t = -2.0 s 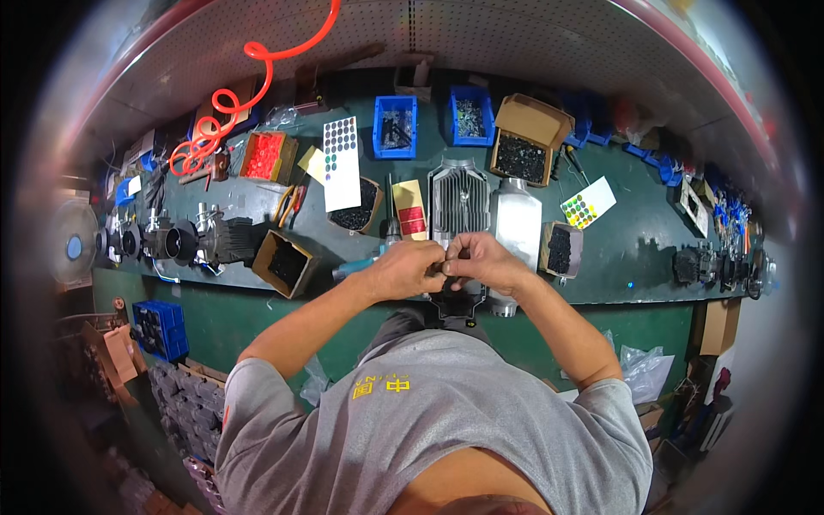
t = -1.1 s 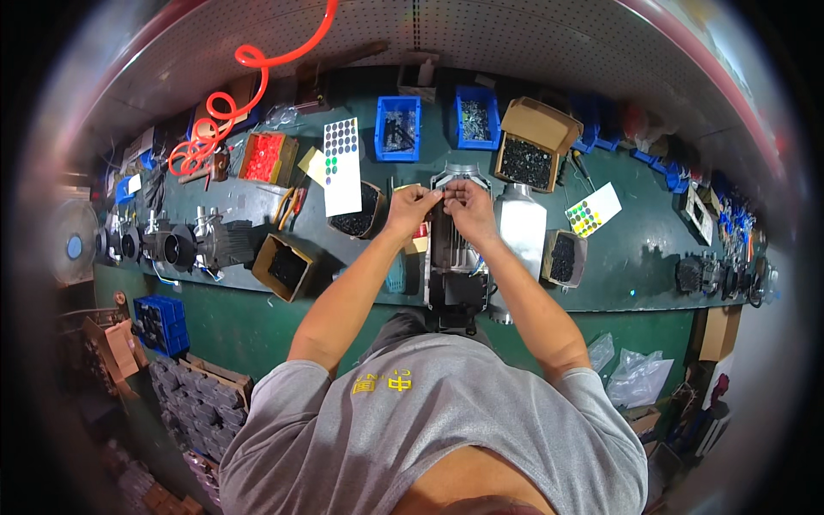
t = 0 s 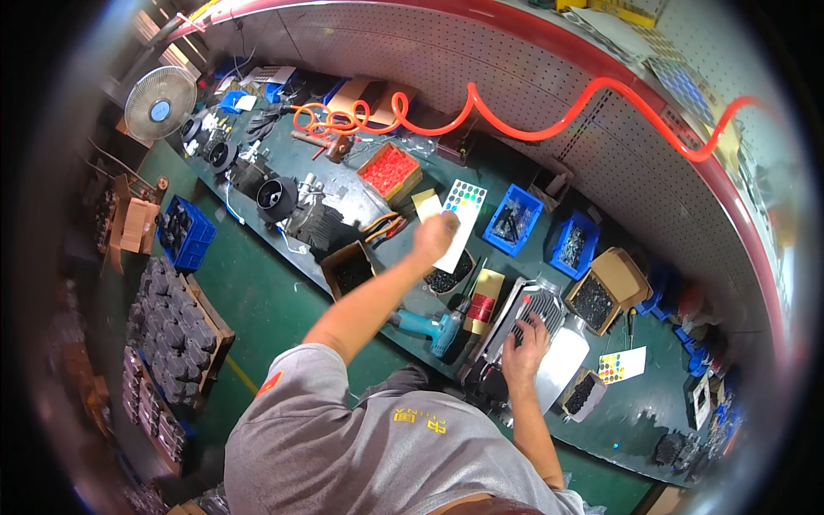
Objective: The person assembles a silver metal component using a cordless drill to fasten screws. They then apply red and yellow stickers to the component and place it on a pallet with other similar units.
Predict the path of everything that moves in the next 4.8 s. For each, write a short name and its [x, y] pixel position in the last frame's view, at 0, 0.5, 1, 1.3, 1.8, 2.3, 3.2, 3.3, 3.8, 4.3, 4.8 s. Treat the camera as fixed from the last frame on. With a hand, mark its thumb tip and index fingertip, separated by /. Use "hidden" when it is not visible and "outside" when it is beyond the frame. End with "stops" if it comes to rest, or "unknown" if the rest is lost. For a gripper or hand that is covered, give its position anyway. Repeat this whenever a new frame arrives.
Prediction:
silver metal housing cover: [560, 367] [560, 367] [560, 367] [560, 367] [560, 367] [560, 367] [560, 367] [560, 367] [560, 367] [536, 365] [534, 369]
small red cap: hidden hidden hidden [477, 256] [511, 351] [536, 361] [555, 317] [556, 317] hidden hidden hidden
left hand: [453, 227]/[453, 224] [387, 177]/[384, 180] [391, 170]/[387, 167] [469, 253]/[472, 251] [504, 355]/[508, 348] [534, 351]/[534, 354] [548, 320]/[549, 316] [543, 321]/[542, 312] [586, 317]/[588, 310] [569, 314]/[568, 312] [566, 314]/[567, 308]
right hand: [513, 338]/[520, 324] [515, 340]/[524, 325] [514, 342]/[523, 328] [514, 327]/[519, 322] [518, 352]/[515, 352] [543, 365]/[541, 361] [558, 317]/[555, 318] [559, 316]/[557, 319] [567, 336]/[561, 337] [502, 423]/[497, 419] [502, 426]/[499, 423]

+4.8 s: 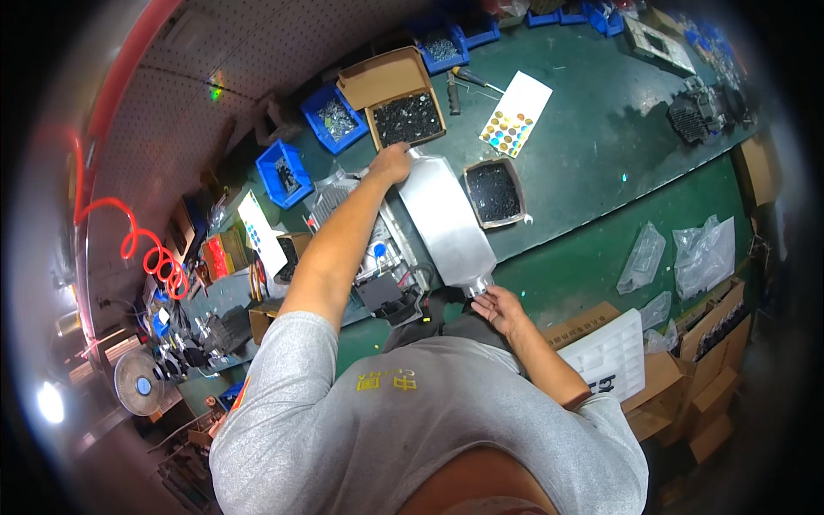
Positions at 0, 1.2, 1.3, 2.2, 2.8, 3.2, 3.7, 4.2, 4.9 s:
silver metal housing cover: [445, 220] [346, 250] [349, 249] [366, 246] [369, 245] [370, 244] [364, 246] stops
teal cordless drill: [333, 298] [333, 298] [333, 298] [333, 298] [333, 298] [333, 298] [333, 298] [345, 285] [274, 334]
left hand: [406, 156]/[408, 148] [305, 148]/[303, 150] [307, 149]/[304, 151] [325, 161]/[321, 161] [338, 155]/[345, 161] [344, 156]/[350, 160] [309, 238]/[304, 226] [346, 301]/[330, 276] [298, 337]/[287, 323]
right hand: [488, 286]/[485, 286] [396, 320]/[396, 317] [398, 319]/[398, 317] [408, 317]/[416, 310] [406, 317]/[409, 326] [409, 317]/[414, 325] [425, 317]/[428, 320] [464, 209]/[461, 199] [403, 203]/[402, 197]

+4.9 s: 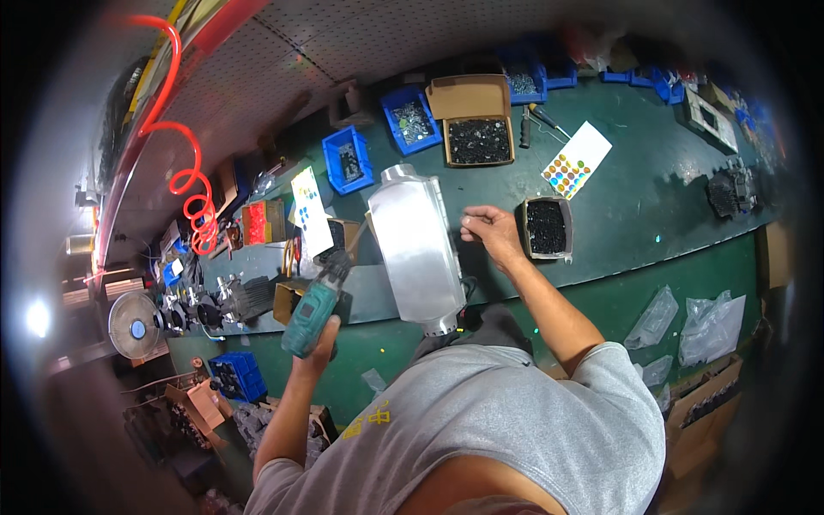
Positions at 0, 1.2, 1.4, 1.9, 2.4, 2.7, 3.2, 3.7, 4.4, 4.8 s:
teal cordless drill: [314, 312] [323, 217] [341, 166] [375, 153] [379, 155] [377, 144] [348, 205] [326, 350] [310, 382] [302, 373]
small black screw: [463, 215] [448, 191] [436, 178] [439, 182] hidden hidden hidden hidden hidden hidden
small black screw: hidden hidden hidden hidden hidden hidden [465, 185] [471, 320] [417, 349] [402, 336]
left hand: [336, 321]/[329, 304] [343, 244]/[339, 230] [360, 197]/[359, 176] [373, 186]/[379, 164] [377, 186]/[382, 163] [387, 183]/[390, 160] [367, 237]/[362, 213] [344, 371]/[346, 355] [325, 397]/[325, 384] [319, 389]/[319, 376]
right hand: [467, 218]/[466, 212] [452, 195]/[446, 190] [440, 181]/[429, 175] [447, 185]/[440, 178] [469, 187]/[467, 178] [465, 189]/[461, 181] [467, 189]/[468, 182] [479, 317]/[476, 310] [421, 347]/[418, 351] [406, 333]/[404, 337]

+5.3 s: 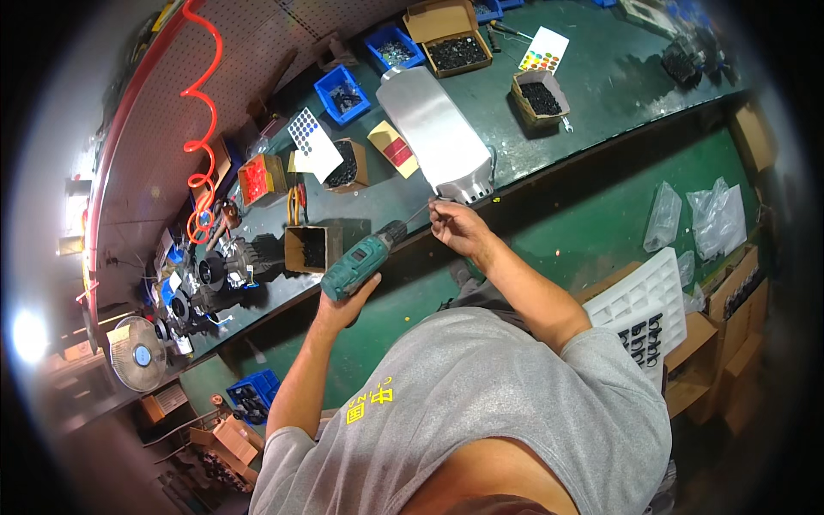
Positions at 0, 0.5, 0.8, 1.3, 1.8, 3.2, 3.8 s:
teal cordless drill: [357, 265] [383, 198] [400, 189] [399, 188] [372, 231] [331, 300] [320, 294]
left hand: [379, 280]/[372, 263] [387, 223]/[383, 203] [390, 218]/[391, 196] [406, 219]/[394, 202] [387, 258]/[372, 248] [343, 313]/[338, 303] [336, 308]/[332, 289]
right hand: [437, 205]/[434, 203] [476, 192]/[474, 197] [476, 194]/[472, 197] [473, 197]/[471, 198] [475, 214]/[473, 218] [359, 170]/[359, 169] [356, 178]/[355, 178]

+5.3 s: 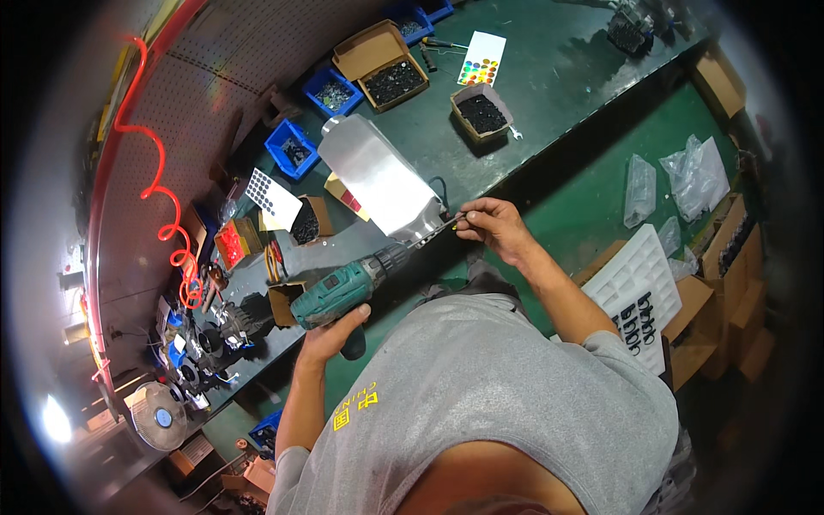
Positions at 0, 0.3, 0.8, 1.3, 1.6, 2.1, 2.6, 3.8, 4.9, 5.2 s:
teal cordless drill: [337, 292] [342, 282] [394, 199] [412, 197] [411, 199] [424, 188] [264, 300] [277, 292] [251, 220] [253, 212]
small black screw: [460, 216] [473, 221] [436, 200] hidden hidden hidden hidden hidden hidden hidden
small black screw: hidden hidden hidden hidden [470, 204] [472, 183] [323, 208] [316, 177] [320, 142] [326, 152]
left hand: [365, 311]/[359, 298] [371, 304]/[363, 285] [393, 231]/[391, 210] [399, 221]/[397, 203] [400, 224]/[399, 204] [418, 229]/[408, 207] [287, 298]/[277, 289] [294, 292]/[290, 286] [267, 224]/[261, 212] [269, 220]/[264, 204]
right hand: [471, 214]/[463, 208] [481, 216]/[472, 215] [444, 206]/[436, 199] [465, 209]/[458, 203] [476, 202]/[469, 200] [474, 178]/[470, 176] [327, 209]/[325, 206] [318, 171]/[320, 168] [316, 136]/[308, 136] [322, 144]/[317, 146]

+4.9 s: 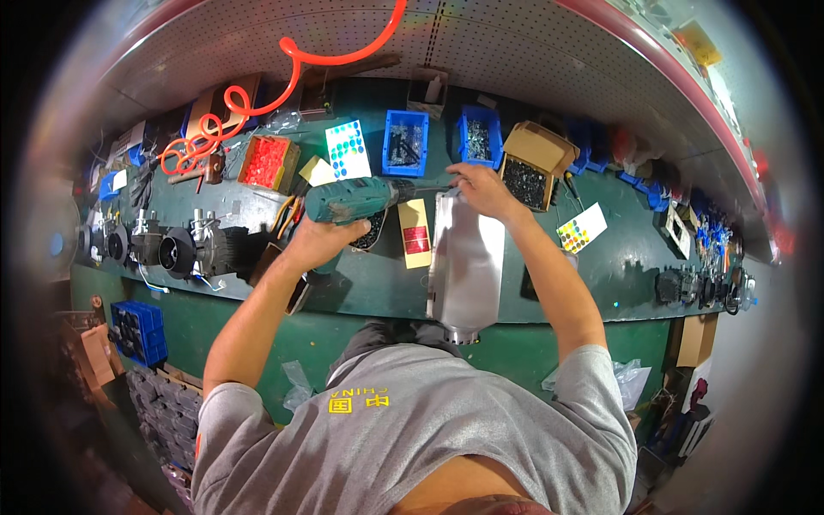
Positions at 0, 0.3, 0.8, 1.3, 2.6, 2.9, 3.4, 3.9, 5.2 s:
teal cordless drill: [350, 201] [361, 194] [437, 160] [482, 164] [338, 272] [343, 313] [354, 276] [351, 277] [358, 276]
yellow sheet with red stickers: [415, 233] [415, 233] [415, 233] [415, 233] [415, 233] [415, 233] [415, 233] [412, 247] [432, 267]
left hand: [366, 225]/[367, 205] [370, 223]/[378, 200] [417, 194]/[414, 165] [440, 185]/[440, 160] [361, 302]/[349, 256] [348, 334]/[334, 306] [357, 303]/[342, 279] [353, 307]/[345, 286] [437, 267]/[442, 253]
right hand: [459, 179]/[449, 168] [447, 183]/[437, 175] [496, 179]/[489, 172] [522, 256]/[519, 251] [395, 234]/[412, 212] [403, 238]/[419, 210] [407, 239]/[416, 205] [410, 231]/[407, 213] [447, 251]/[441, 245]

